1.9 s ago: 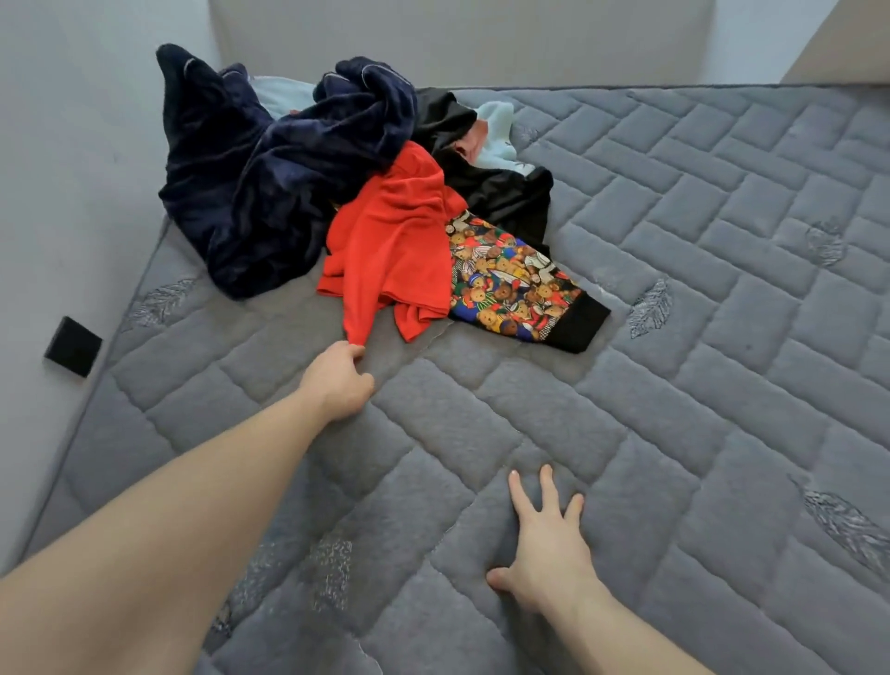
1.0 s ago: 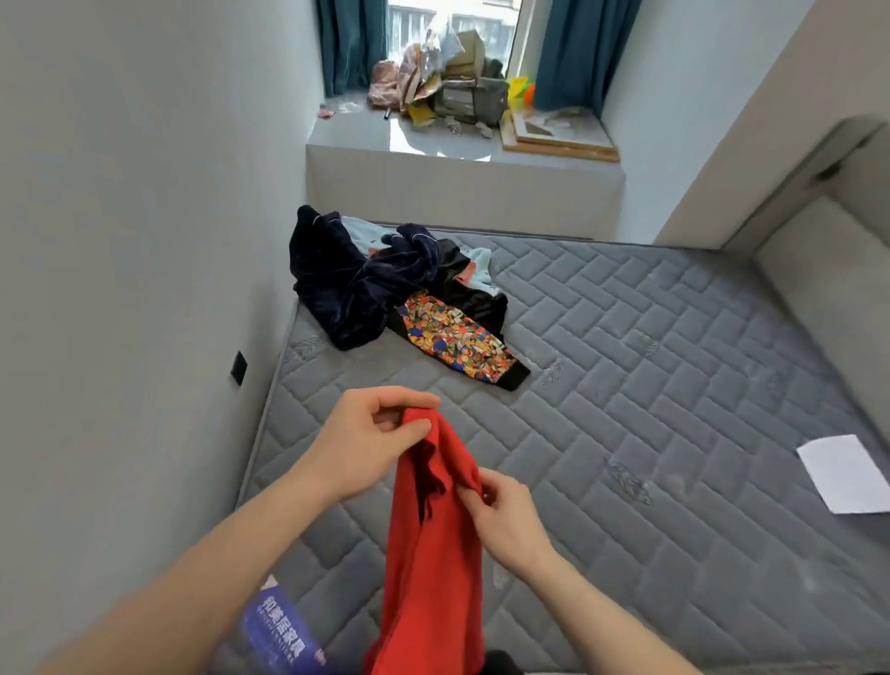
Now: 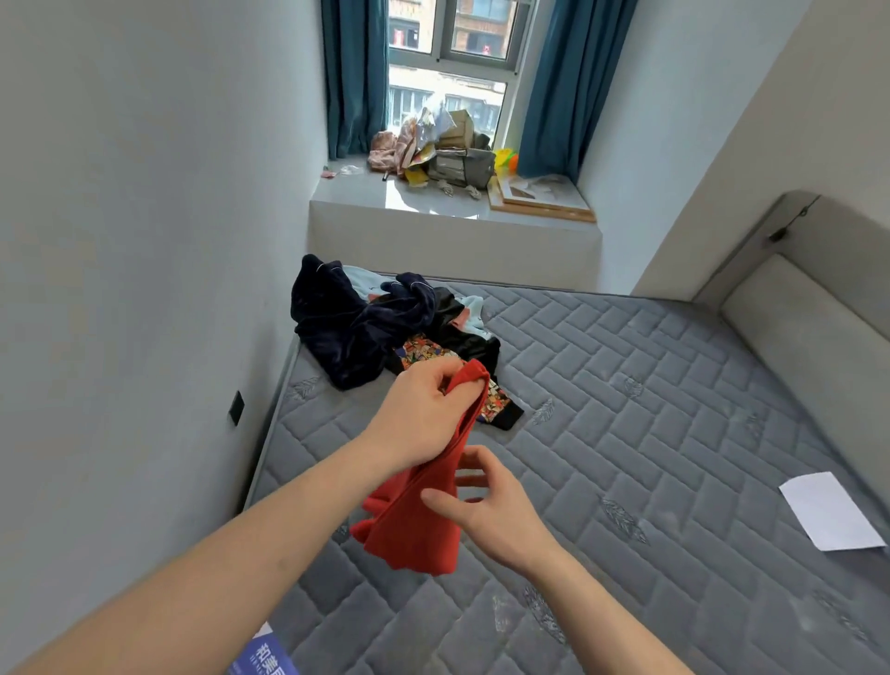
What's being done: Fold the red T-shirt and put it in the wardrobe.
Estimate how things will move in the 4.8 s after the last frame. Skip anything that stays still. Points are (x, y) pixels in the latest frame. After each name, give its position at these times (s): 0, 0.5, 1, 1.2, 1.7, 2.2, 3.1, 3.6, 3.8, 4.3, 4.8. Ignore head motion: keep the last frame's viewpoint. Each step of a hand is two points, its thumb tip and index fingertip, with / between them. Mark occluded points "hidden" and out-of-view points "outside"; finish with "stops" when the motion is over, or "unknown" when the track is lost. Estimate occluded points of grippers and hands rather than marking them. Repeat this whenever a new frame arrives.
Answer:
red polo T-shirt: (417, 504) (385, 554) (420, 475) (427, 483) (427, 559) (453, 407) (432, 519) (428, 559) (428, 559) (428, 541) (423, 538)
left hand: (481, 374)/(458, 404) (457, 369)/(432, 401) (457, 377)/(440, 406) (445, 378)/(433, 411) (352, 419)/(348, 446) (355, 247)/(363, 265) (325, 574)/(328, 578) (318, 572)/(321, 570) (338, 537)/(336, 530) (358, 494)/(336, 489) (338, 461)/(334, 471)
right hand: (423, 490)/(440, 462) (417, 496)/(424, 466) (487, 508)/(470, 504) (489, 517)/(477, 526) (566, 588)/(553, 591) (624, 332)/(603, 324) (547, 557)/(530, 556) (534, 585)/(528, 583) (521, 553)/(523, 542) (477, 515)/(484, 504) (477, 514)/(497, 503)

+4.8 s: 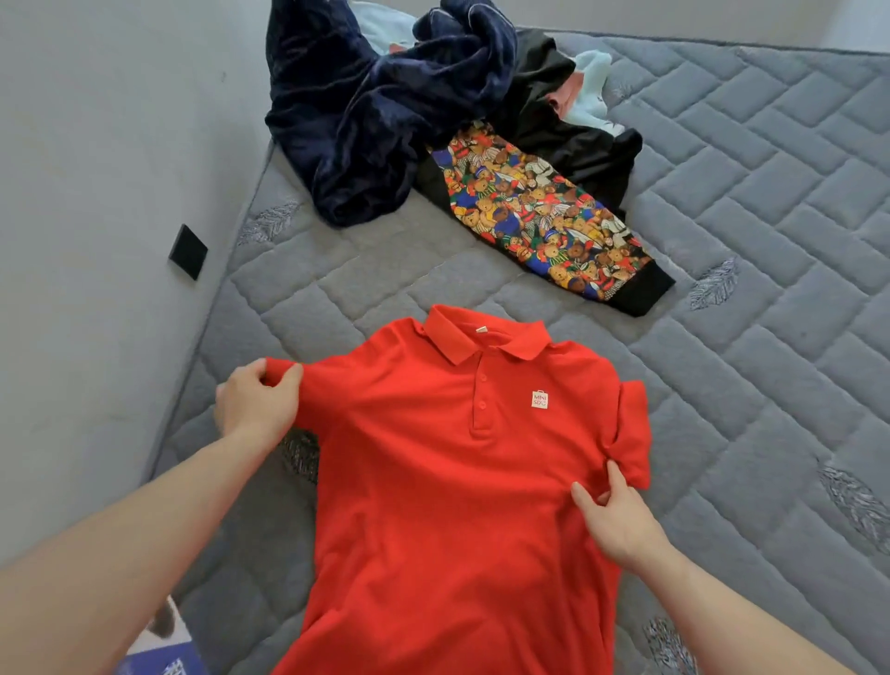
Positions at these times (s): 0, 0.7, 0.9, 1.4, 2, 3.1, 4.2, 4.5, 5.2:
red polo T-shirt: (462, 508) (500, 511) (500, 513) (472, 531) (455, 540) (462, 543) (458, 512) (458, 512) (455, 575)
left hand: (298, 366)/(290, 384) (449, 447)/(439, 418) (433, 472)/(429, 408) (432, 478)/(438, 412) (338, 623)/(291, 567) outside (444, 358)/(419, 347) (437, 357)/(436, 347) (399, 500)/(410, 503)
right hand: (572, 482)/(611, 458) (611, 447)/(654, 431) (605, 434)/(669, 424) (486, 452)/(488, 415) (555, 652)/(594, 607) outside/(499, 649) (511, 366)/(527, 361) (509, 361)/(523, 359) (551, 530)/(531, 509)

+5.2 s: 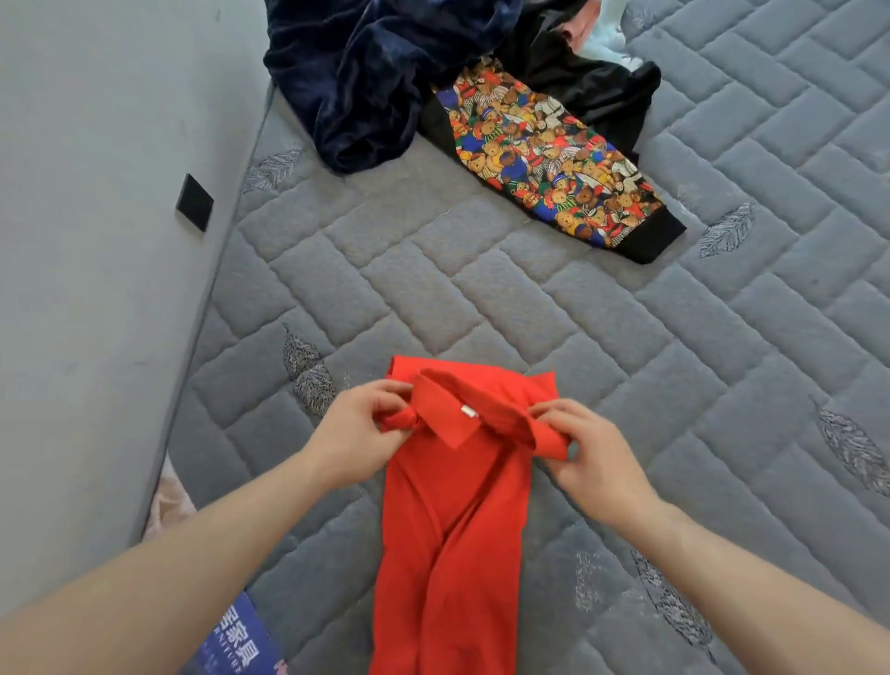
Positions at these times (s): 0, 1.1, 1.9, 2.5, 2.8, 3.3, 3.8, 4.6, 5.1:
red polo T-shirt: (456, 501) (456, 513) (470, 438) (478, 442) (521, 480) outside hidden hidden hidden
left hand: (404, 433)/(414, 434) (408, 649)/(387, 637) (445, 388)/(430, 374) (450, 421)/(437, 412) (480, 446)/(475, 431) outside unknown
right hand: (546, 460)/(528, 441) (475, 634)/(509, 614) (537, 409)/(525, 402) (523, 424)/(533, 412) (577, 445)/(578, 437) unknown

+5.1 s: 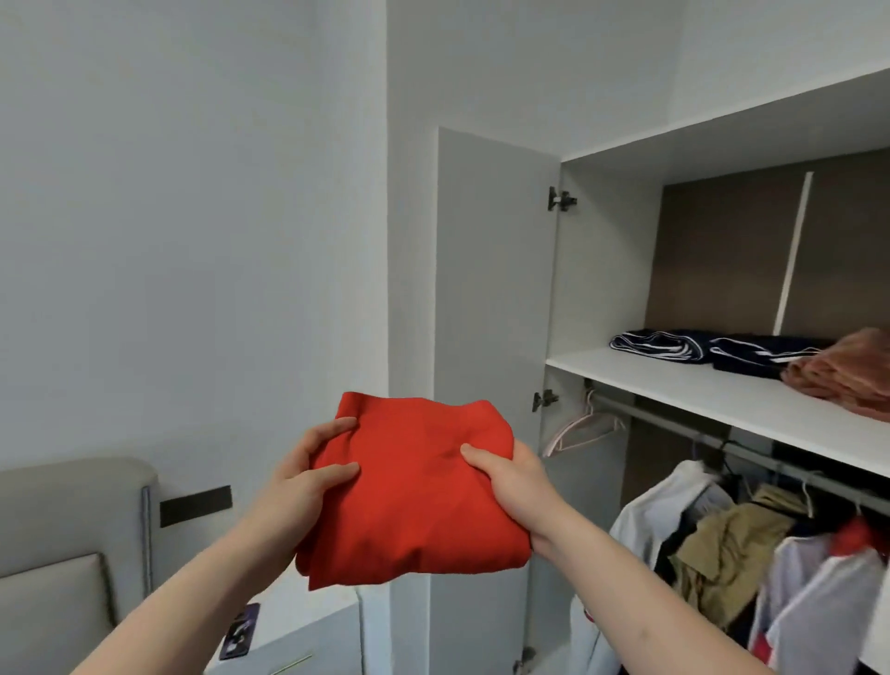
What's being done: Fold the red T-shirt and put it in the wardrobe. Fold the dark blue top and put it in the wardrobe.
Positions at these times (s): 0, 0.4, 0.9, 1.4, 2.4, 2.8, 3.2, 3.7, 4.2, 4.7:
red polo T-shirt: (413, 487) (499, 402) (580, 368) (634, 351) (648, 357) (629, 349) (612, 343) (605, 343) (605, 343) hidden
left hand: (355, 473)/(360, 422) (465, 379)/(473, 345) (552, 354)/(569, 339) (609, 342)/(614, 326) (640, 360)/(648, 343) (639, 363)/(644, 355) (625, 351)/(632, 336) (633, 367)/(637, 346) (538, 393)/(545, 375) (365, 475)/(367, 451)
right hand: (460, 448)/(458, 436) (550, 383)/(554, 376) (635, 360)/(646, 357) (674, 346)/(688, 350) (674, 364)/(688, 363) (673, 355)/(678, 355) (679, 364)/(683, 360) (675, 371)/(679, 363) (598, 377)/(599, 362) (411, 440)/(403, 421)

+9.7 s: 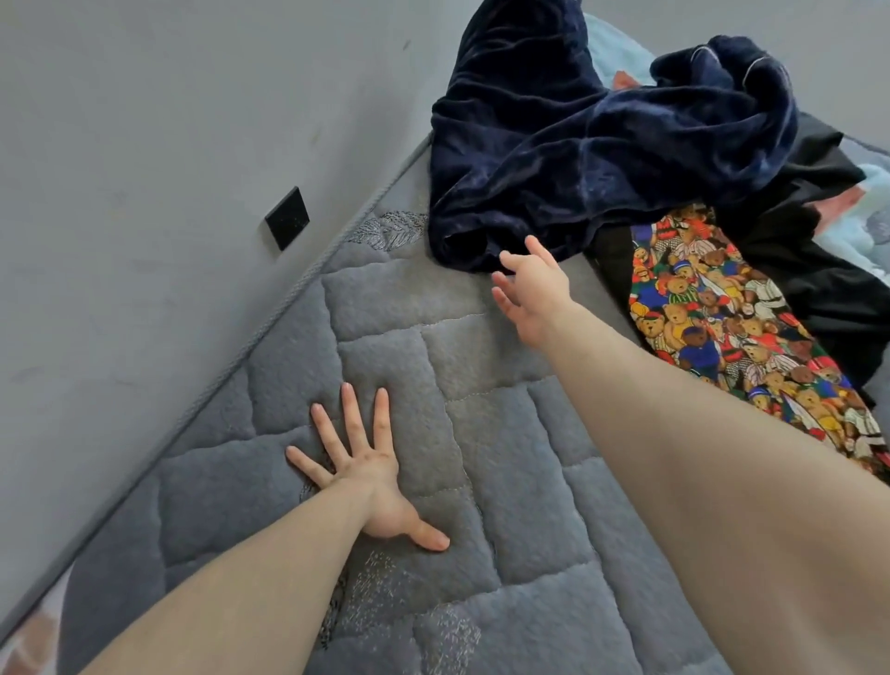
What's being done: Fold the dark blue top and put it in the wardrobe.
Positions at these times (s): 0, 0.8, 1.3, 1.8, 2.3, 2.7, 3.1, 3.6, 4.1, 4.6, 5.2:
dark blue velvet top: (577, 150) (534, 374) hidden hidden hidden hidden hidden hidden hidden hidden hidden
left hand: (455, 557)/(372, 393) (455, 583)/(374, 426) unknown
right hand: (502, 262)/(525, 241) (573, 569)/(587, 596) unknown

